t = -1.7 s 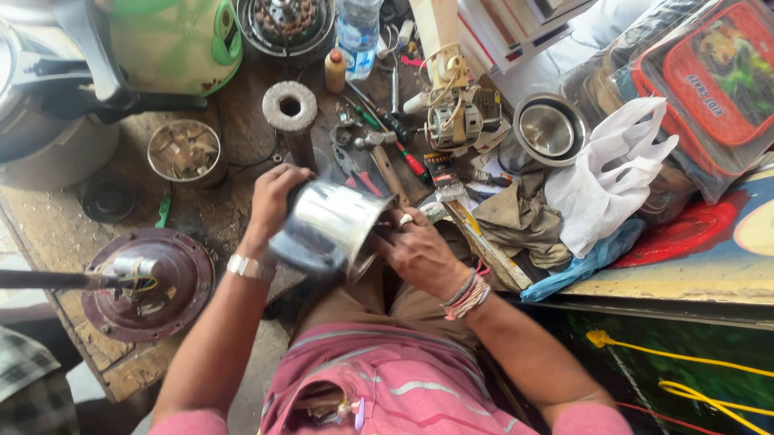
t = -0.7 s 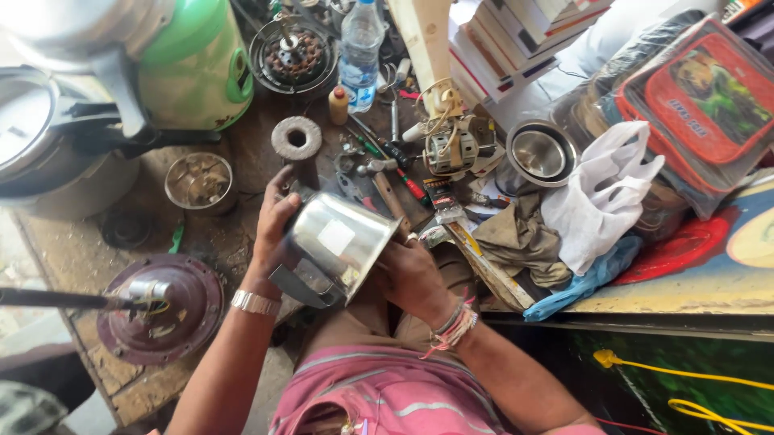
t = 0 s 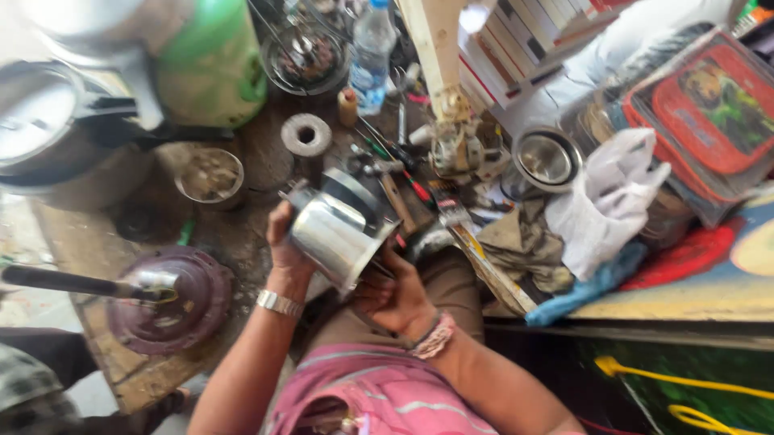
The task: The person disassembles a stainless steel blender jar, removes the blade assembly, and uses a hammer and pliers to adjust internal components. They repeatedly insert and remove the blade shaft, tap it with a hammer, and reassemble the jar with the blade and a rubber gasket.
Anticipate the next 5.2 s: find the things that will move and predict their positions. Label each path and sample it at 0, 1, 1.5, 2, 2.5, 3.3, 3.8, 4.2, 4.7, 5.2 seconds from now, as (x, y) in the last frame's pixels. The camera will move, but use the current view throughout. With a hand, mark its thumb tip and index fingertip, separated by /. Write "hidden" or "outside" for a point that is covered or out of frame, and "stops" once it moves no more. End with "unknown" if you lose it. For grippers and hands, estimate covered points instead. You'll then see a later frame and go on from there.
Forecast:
stainless steel blender jar: (339, 233) (332, 244) (316, 260) (311, 260) (308, 268) (270, 247) (281, 267) (274, 258) (299, 253) (340, 243)
metal blade assembly with shaft: hidden hidden (353, 149) (353, 149) (353, 149) (353, 149) (353, 147) (354, 151) (399, 206) (380, 225)
T-handle socket wrench: hidden (376, 265) (364, 266) (353, 268) (342, 269) (403, 158) (401, 165) (400, 171) (399, 177) (399, 177)
left hand: (278, 203)/(308, 188) (274, 209)/(306, 202) (259, 229)/(279, 227) (253, 231)/(282, 227) (254, 233)/(280, 230) (238, 229)/(267, 209) (245, 233)/(271, 216) (297, 219)/(318, 211) (317, 227)/(332, 220) (314, 233)/(326, 227)
right hand: (391, 232)/(387, 268) (369, 276)/(357, 256) (376, 279)/(367, 263) (357, 282)/(350, 282) (346, 280)/(335, 262) (416, 196)/(411, 183) (361, 155)/(377, 165) (346, 156)/(352, 159) (379, 221)/(380, 209) (366, 251)/(373, 219)

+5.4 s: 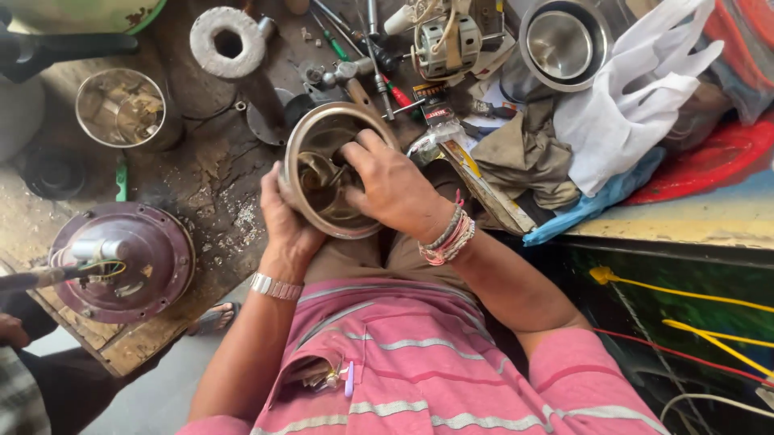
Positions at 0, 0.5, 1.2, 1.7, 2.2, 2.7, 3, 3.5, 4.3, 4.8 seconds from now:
stainless steel blender jar: (336, 169) (339, 170) (349, 187) (328, 175) (336, 187) (257, 180) (227, 200) (251, 205) (274, 192) (282, 184)
metal blade assembly with shaft: (324, 176) (317, 172) (315, 170) (314, 169) (323, 172) (331, 175) (306, 159) (301, 145) hidden hidden
T-handle socket wrench: (380, 80) (380, 80) (380, 80) (380, 80) (380, 80) (380, 80) (380, 80) (363, 58) (462, 81) (304, 223)
left hand: (275, 165)/(305, 155) (274, 158)/(308, 150) (278, 156)/(314, 151) (280, 145)/(310, 140) (266, 158)/(280, 140) (177, 170)/(199, 176) (192, 172)/(222, 174) (212, 172)/(246, 173) (200, 170)/(234, 162) (204, 158)/(241, 151)
right hand: (351, 191)/(345, 154) (348, 181)/(336, 169) (352, 201)/(349, 197) (382, 172)/(375, 146) (313, 206)/(301, 171) (335, 177)/(327, 167) (303, 162)/(304, 157) (371, 94)/(383, 77) (480, 127)/(494, 91) (359, 253)/(350, 226)

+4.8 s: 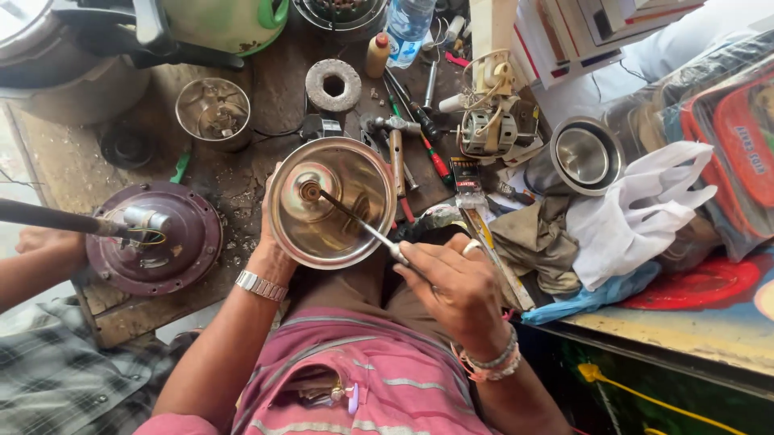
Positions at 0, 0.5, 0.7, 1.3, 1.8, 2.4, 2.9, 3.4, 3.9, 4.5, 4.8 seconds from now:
stainless steel blender jar: (331, 202) (344, 209) (345, 227) (352, 229) (370, 229) (374, 257) (369, 251) (374, 263) (358, 251) (319, 211) (329, 209)
left hand: (277, 163)/(308, 165) (280, 169)/(315, 174) (291, 177)/(323, 184) (307, 178)/(332, 172) (321, 175)/(337, 157) (323, 233)/(348, 161) (310, 218)/(345, 159) (330, 227)/(347, 152) (304, 217)/(335, 144) (270, 171)/(297, 134) (284, 157)/(311, 165)
right hand: (400, 268)/(403, 242) (390, 270)/(387, 242) (408, 264)/(393, 242) (385, 247)/(382, 233) (405, 249)/(396, 228) (401, 249)/(381, 249) (360, 280)/(350, 266) (350, 279)/(340, 262) (350, 282)/(339, 268) (366, 268)/(356, 259) (380, 245)/(373, 235)

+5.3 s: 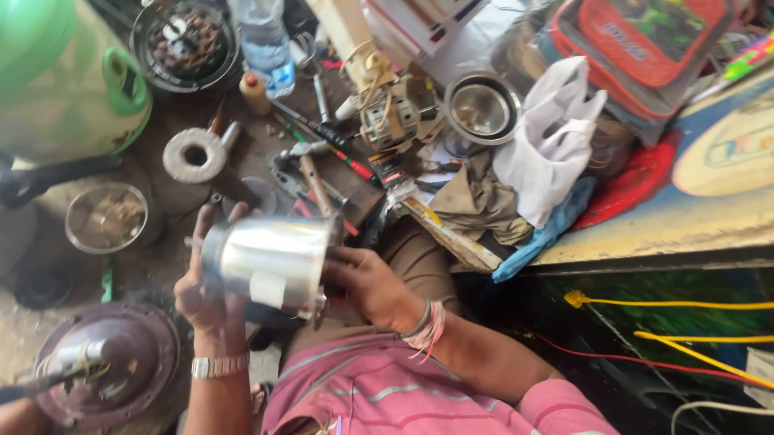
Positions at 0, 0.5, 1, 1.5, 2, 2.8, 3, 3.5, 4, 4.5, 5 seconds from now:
stainless steel blender jar: (272, 260) (268, 264) (303, 280) (279, 256) (208, 280) (186, 278) (203, 286) (272, 258) (304, 241) (308, 235) (311, 241)
metal blade assembly with shaft: hidden hidden (272, 222) (272, 222) (272, 222) (283, 212) (286, 210) (293, 203) (281, 249) (285, 243) (289, 250)
T-handle socket wrench: hidden hidden hidden hidden (358, 148) (331, 149) stops
left hand: (191, 276)/(213, 211) (199, 278)/(242, 230) (230, 237)/(245, 231) (203, 252)/(222, 210) (139, 264)/(175, 247) (158, 270)/(191, 250) (166, 275)/(198, 252) (231, 251)/(257, 230) (252, 243)/(270, 235) stops
right hand: (319, 272)/(306, 267) (318, 273)/(305, 266) (339, 304)/(314, 291) (316, 281)/(307, 262) (401, 212)/(383, 193) (269, 246)/(263, 240) (273, 222)/(279, 221) (292, 210)/(304, 195) (283, 251)/(279, 223) (299, 251)/(299, 225) (306, 246)/(299, 242)

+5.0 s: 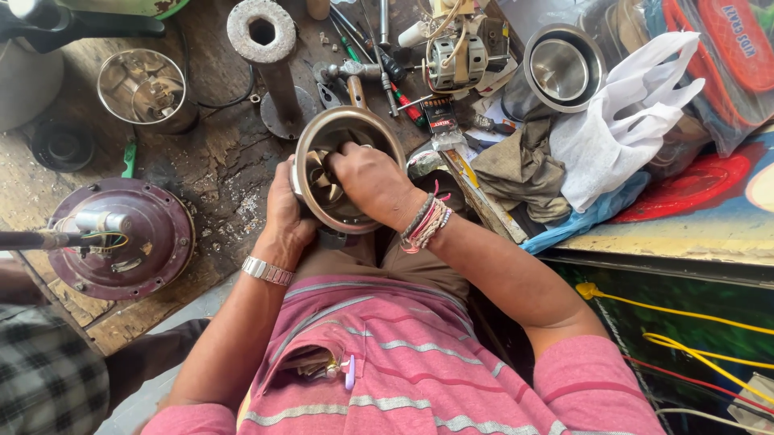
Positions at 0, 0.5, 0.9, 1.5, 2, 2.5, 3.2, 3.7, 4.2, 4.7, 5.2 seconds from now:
stainless steel blender jar: (348, 169) (348, 174) (346, 174) (363, 188) (315, 186) (313, 188) (323, 183) (376, 164) (259, 207) (280, 194) (280, 194)
metal blade assembly with shaft: (324, 173) (328, 161) (325, 169) (356, 175) hidden hidden hidden (261, 163) (190, 131) (247, 138) (263, 122)
ball-peen hammer with wooden handle: (356, 88) (356, 88) (356, 88) (356, 88) (356, 88) (356, 88) (356, 88) (356, 88) (356, 88) (342, 86) (373, 61)
left hand: (291, 153)/(310, 153) (286, 151)/(309, 150) (285, 148)/(314, 145) (285, 137)/(272, 110) (320, 173)/(348, 163) (313, 177)/(349, 155) (329, 196)/(344, 142) (252, 171)/(252, 150) (193, 146)/(173, 116) (250, 144)/(234, 121) (263, 128)/(249, 102)
right hand: (345, 172)/(338, 167) (352, 181)/(350, 178) (377, 177)/(374, 163) (395, 160)/(356, 162) (383, 149)/(352, 166) (413, 143)/(397, 132) (336, 200)/(380, 91) (386, 155)/(438, 90) (253, 229)/(239, 159) (300, 120)/(324, 97) (378, 98)/(379, 80)

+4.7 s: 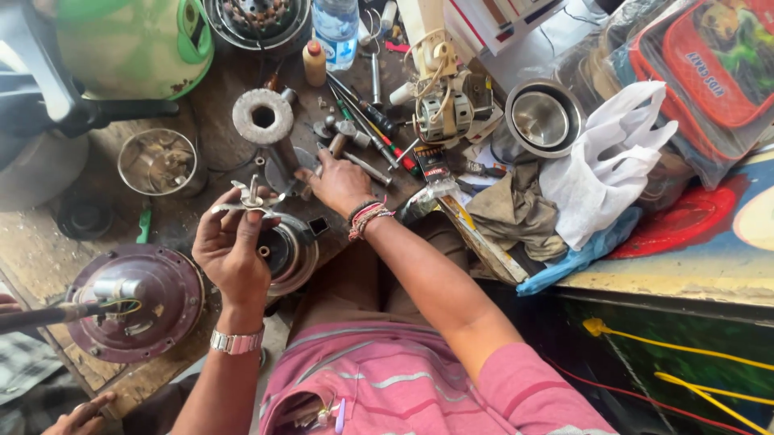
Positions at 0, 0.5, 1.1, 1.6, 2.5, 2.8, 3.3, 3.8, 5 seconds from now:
metal blade assembly with shaft: (250, 202) (265, 185) (288, 181) (294, 188) (291, 190) (304, 194) (303, 186) (279, 189) (281, 187)
ball-peen hammer with wooden handle: (337, 145) (364, 121) (378, 86) stops
small oil bottle with red cap: (314, 63) (314, 63) (314, 63) (314, 63) (314, 63) (314, 63) (323, 63) (341, 138) (335, 148)
left hand: (253, 209)/(237, 189) (264, 193)/(251, 170) (287, 192)/(274, 167) (292, 199)/(282, 171) (293, 200)/(288, 173) (297, 205)/(292, 176) (300, 199)/(298, 172) (285, 195)/(279, 170) (286, 195)/(275, 170)
right hand: (301, 175)/(323, 151) (373, 148)/(374, 132) (329, 139)/(338, 127) (337, 164)/(330, 148) (306, 190)/(299, 170) (325, 96)/(332, 72) (320, 75)/(336, 44) (348, 140)/(341, 118) (333, 157)/(331, 137)

